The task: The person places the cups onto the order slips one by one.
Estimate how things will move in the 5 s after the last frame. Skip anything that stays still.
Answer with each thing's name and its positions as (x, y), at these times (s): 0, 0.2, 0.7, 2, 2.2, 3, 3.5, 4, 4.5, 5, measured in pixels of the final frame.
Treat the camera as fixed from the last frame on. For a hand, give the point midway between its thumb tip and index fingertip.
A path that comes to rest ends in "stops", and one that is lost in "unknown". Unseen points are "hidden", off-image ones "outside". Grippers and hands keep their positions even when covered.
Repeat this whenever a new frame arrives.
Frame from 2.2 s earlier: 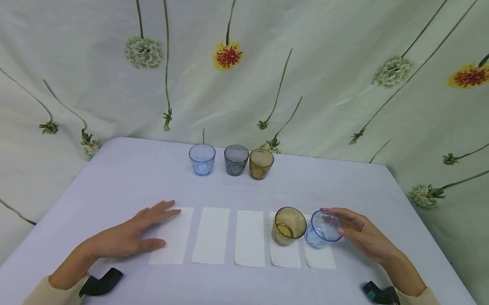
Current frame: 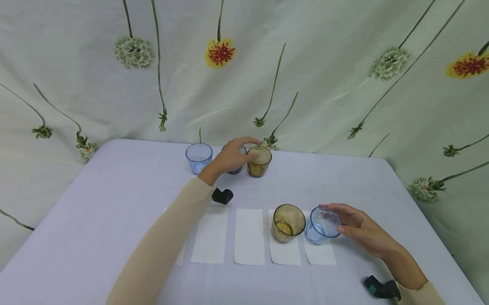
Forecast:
amber glass cup: (259, 162) (259, 162) (259, 162) (259, 163) (259, 162) (260, 156) (257, 162) (258, 169) (253, 175) (247, 192)
left hand: (250, 149) (252, 150) (254, 153) (253, 155) (254, 154) (256, 151) (255, 158) (255, 165) (251, 174) (248, 193)

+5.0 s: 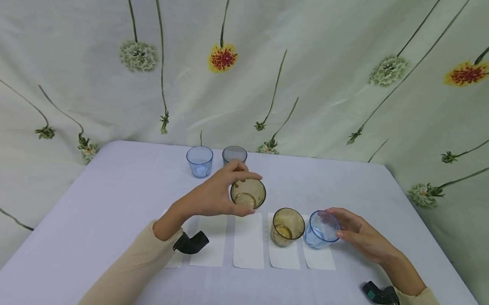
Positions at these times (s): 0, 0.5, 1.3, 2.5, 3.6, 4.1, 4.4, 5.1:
amber glass cup: (248, 195) (246, 212) (249, 218) (251, 221) stops
left hand: (248, 196) (246, 214) (250, 220) (253, 222) stops

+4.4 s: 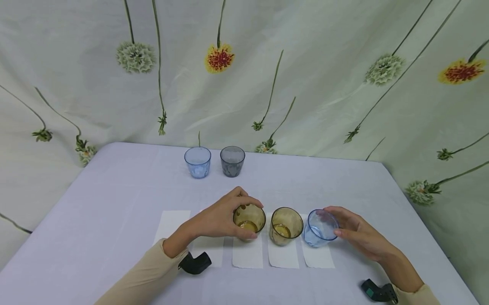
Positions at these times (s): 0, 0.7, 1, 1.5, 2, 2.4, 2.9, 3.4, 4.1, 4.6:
left hand: (250, 223) (250, 223) (251, 225) (251, 225) (251, 224) (250, 215) (243, 190) (229, 159) (229, 152) (232, 153)

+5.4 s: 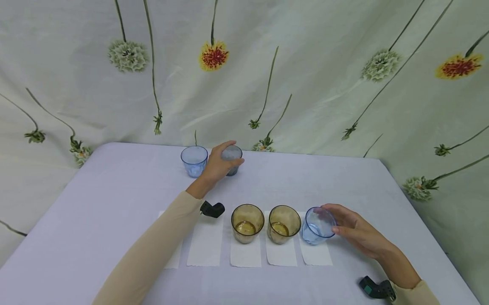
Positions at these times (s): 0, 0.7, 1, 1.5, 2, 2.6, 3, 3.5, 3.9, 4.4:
gray glass cup: (231, 161) (231, 160) (231, 160) (232, 161) (233, 162) (234, 166) (231, 169) (227, 174) (221, 180) (214, 188)
left hand: (230, 150) (228, 150) (228, 151) (229, 151) (230, 153) (233, 157) (231, 160) (228, 165) (222, 172) (215, 179)

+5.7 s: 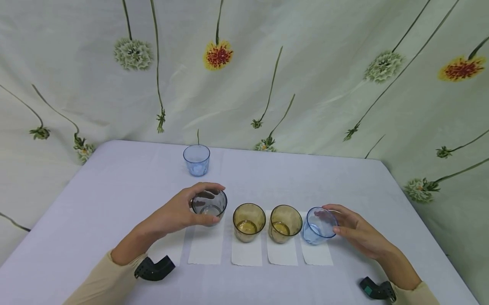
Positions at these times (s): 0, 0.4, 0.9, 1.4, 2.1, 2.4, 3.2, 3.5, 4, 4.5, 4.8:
gray glass cup: (209, 206) (209, 208) (210, 214) (209, 215) stops
left hand: (212, 203) (212, 206) (214, 211) (212, 213) (212, 217) (212, 219) (211, 211) (210, 202) (199, 174) (188, 155) (187, 151)

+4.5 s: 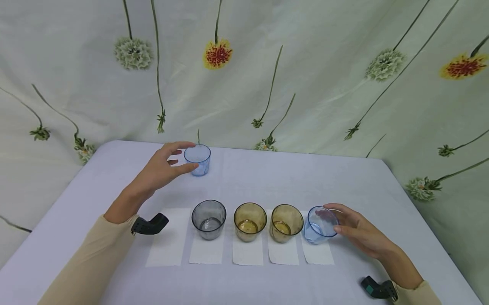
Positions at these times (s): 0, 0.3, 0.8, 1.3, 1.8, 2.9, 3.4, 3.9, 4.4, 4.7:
blue glass cup: (197, 160) (197, 160) (197, 160) (198, 159) (198, 159) (198, 159) (197, 160) (193, 160) (186, 161) (183, 165)
left hand: (188, 156) (186, 152) (188, 151) (190, 152) (192, 151) (191, 151) (191, 151) (187, 151) (181, 154) (178, 157)

